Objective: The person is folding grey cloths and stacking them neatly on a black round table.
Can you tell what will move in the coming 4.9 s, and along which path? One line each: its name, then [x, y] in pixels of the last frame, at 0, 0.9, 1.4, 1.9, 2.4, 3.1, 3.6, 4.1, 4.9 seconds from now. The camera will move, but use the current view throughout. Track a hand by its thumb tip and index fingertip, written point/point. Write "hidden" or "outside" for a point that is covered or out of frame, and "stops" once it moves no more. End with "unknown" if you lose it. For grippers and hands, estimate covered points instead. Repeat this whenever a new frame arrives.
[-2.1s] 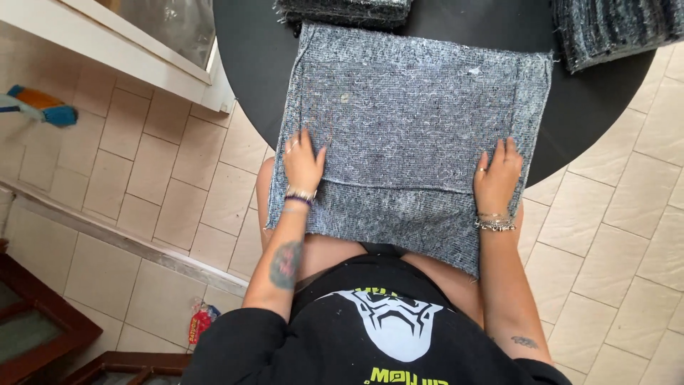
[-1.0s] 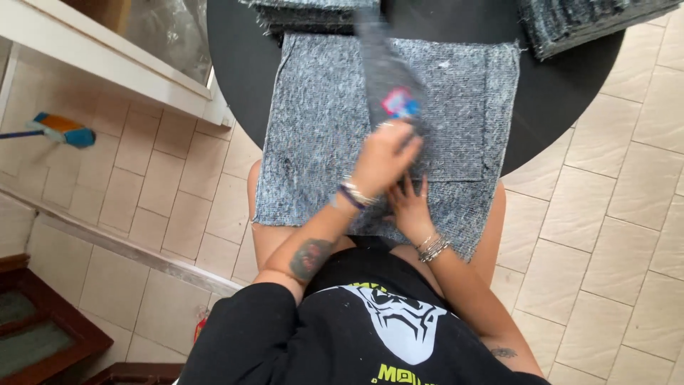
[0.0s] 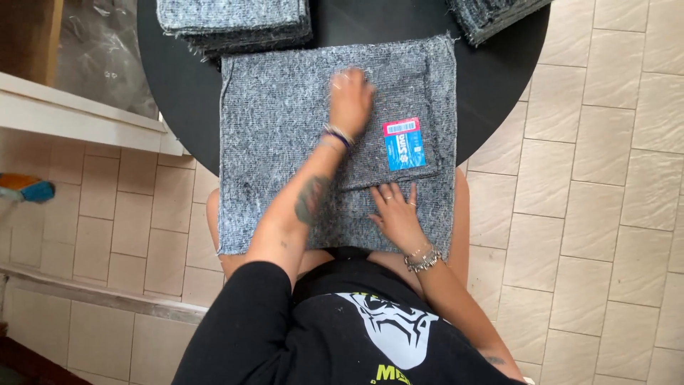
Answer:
grey cloth with large blue and pink label: [385, 123] [382, 122] [379, 121] [383, 128] [386, 124] [352, 147] [360, 157] [331, 148] outside
left hand: [375, 89]/[365, 79] [339, 69]/[337, 70] [416, 99]/[402, 70] [362, 152]/[356, 123] [347, 179]/[333, 151] [268, 170]/[263, 162] [263, 161]/[253, 146] [269, 163]/[254, 145] [273, 164]/[255, 144]
right hand: [369, 220]/[370, 191] [412, 178]/[431, 157] [415, 178]/[434, 163] [419, 177]/[436, 164] [422, 156]/[444, 149] [369, 195]/[372, 185] [367, 115]/[393, 96] [318, 117]/[294, 115] outside

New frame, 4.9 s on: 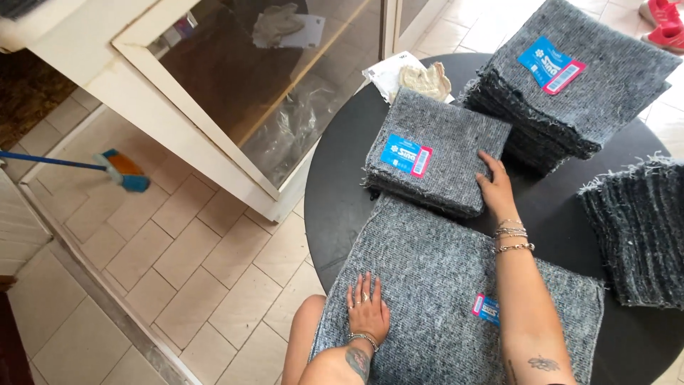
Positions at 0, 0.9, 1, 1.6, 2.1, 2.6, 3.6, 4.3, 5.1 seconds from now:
grey cloth with large blue and pink label: [438, 148] [425, 164] stops
grey cloth with small blue and pink label: [449, 305] [449, 305] [449, 305] [449, 305] [462, 379] outside outside outside outside
left hand: [385, 303]/[378, 276] [383, 303]/[379, 278] [383, 303]/[378, 278] [376, 305]/[372, 283] [322, 353]/[317, 334] [315, 361]/[307, 348] outside outside outside
right hand: [478, 175]/[478, 151] [485, 220]/[503, 197] [488, 262]/[502, 239] outside outside outside outside outside outside

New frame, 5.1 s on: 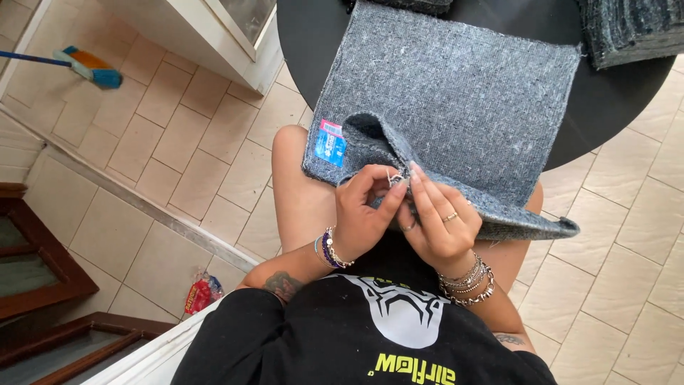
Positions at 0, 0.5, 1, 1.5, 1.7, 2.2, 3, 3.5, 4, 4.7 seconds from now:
grey cloth with small blue and pink label: [438, 198] [440, 196] [453, 190] [502, 102] [570, 2] [420, 123] [418, 157] [435, 110] [441, 60] [432, 109]
left hand: [403, 184]/[397, 175] [414, 184]/[401, 150] [360, 143]/[366, 130] [416, 8]/outside outside [408, 183]/[405, 179] [337, 116]/[338, 103] outside/[295, 19] [315, 62]/[308, 76] [329, 117]/[321, 117]
right hand: [406, 186]/[408, 177] [419, 186]/[416, 177] [565, 206]/[558, 196] outside outside [430, 203]/[441, 169] [463, 223]/[456, 208] [589, 128]/[607, 155] [548, 138]/[545, 139] [508, 169]/[517, 169]

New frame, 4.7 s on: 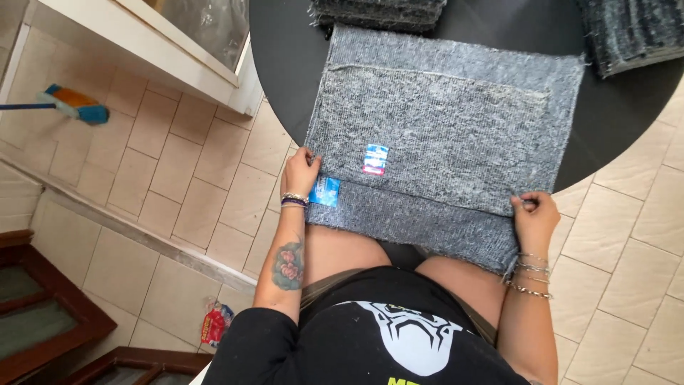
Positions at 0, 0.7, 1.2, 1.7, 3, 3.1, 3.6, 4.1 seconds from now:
grey cloth with small blue and pink label: [427, 139] [428, 136] [428, 139] [433, 136] [420, 240] [423, 229] [464, 226] [468, 215]
left hand: [319, 158]/[312, 158] [318, 164]/[312, 166] [331, 96]/[333, 86] [341, 86]/[341, 71] [274, 187]/[270, 200] [290, 189]/[278, 216] [443, 255]/[443, 237] [442, 256]/[442, 242]
right hand: [513, 197]/[523, 197] [512, 202]/[521, 200] [517, 193]/[526, 196] [519, 192]/[529, 194] [589, 220]/[608, 253] [583, 221]/[589, 266] [453, 246]/[461, 257] [441, 261]/[450, 260]

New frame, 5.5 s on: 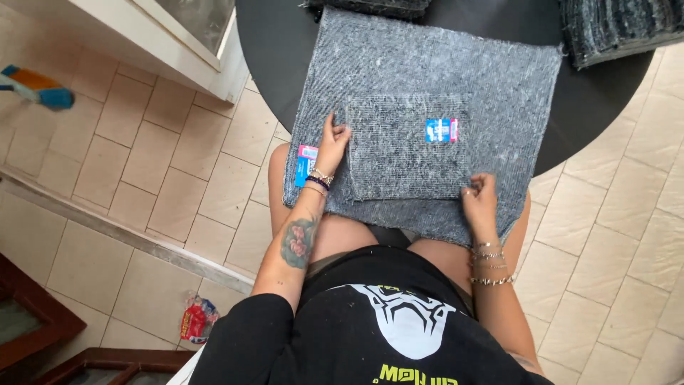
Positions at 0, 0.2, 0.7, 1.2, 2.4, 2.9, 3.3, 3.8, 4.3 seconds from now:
grey cloth with small blue and pink label: [408, 147] [407, 146] [396, 144] [396, 144] [407, 149] outside outside outside outside
left hand: [351, 128]/[332, 109] [363, 133]/[350, 137] [361, 138]/[346, 110] [406, 121]/[397, 93] [366, 145]/[347, 121] outside outside outside outside
right hand: [467, 188]/[476, 176] [459, 162]/[472, 154] [443, 147]/[456, 118] [425, 120]/[447, 98] [478, 143]/[498, 132] stops

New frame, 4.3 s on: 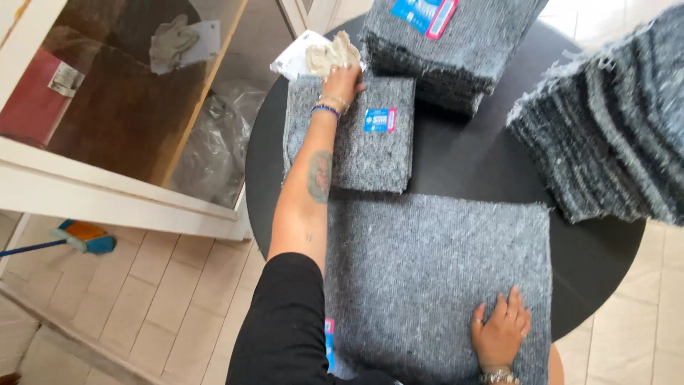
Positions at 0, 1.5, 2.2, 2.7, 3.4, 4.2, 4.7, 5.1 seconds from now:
grey cloth with small blue and pink label: [351, 130] outside stops
grey cloth with blue and pink corner label: [433, 289] [433, 289] [429, 286] [421, 319] outside outside outside outside
left hand: [363, 87]/[358, 81] [332, 345]/[321, 319] [308, 343]/[295, 333] [297, 362]/[288, 359] outside outside outside outside
right hand: [483, 307]/[500, 296] [485, 307]/[499, 299] outside outside unknown

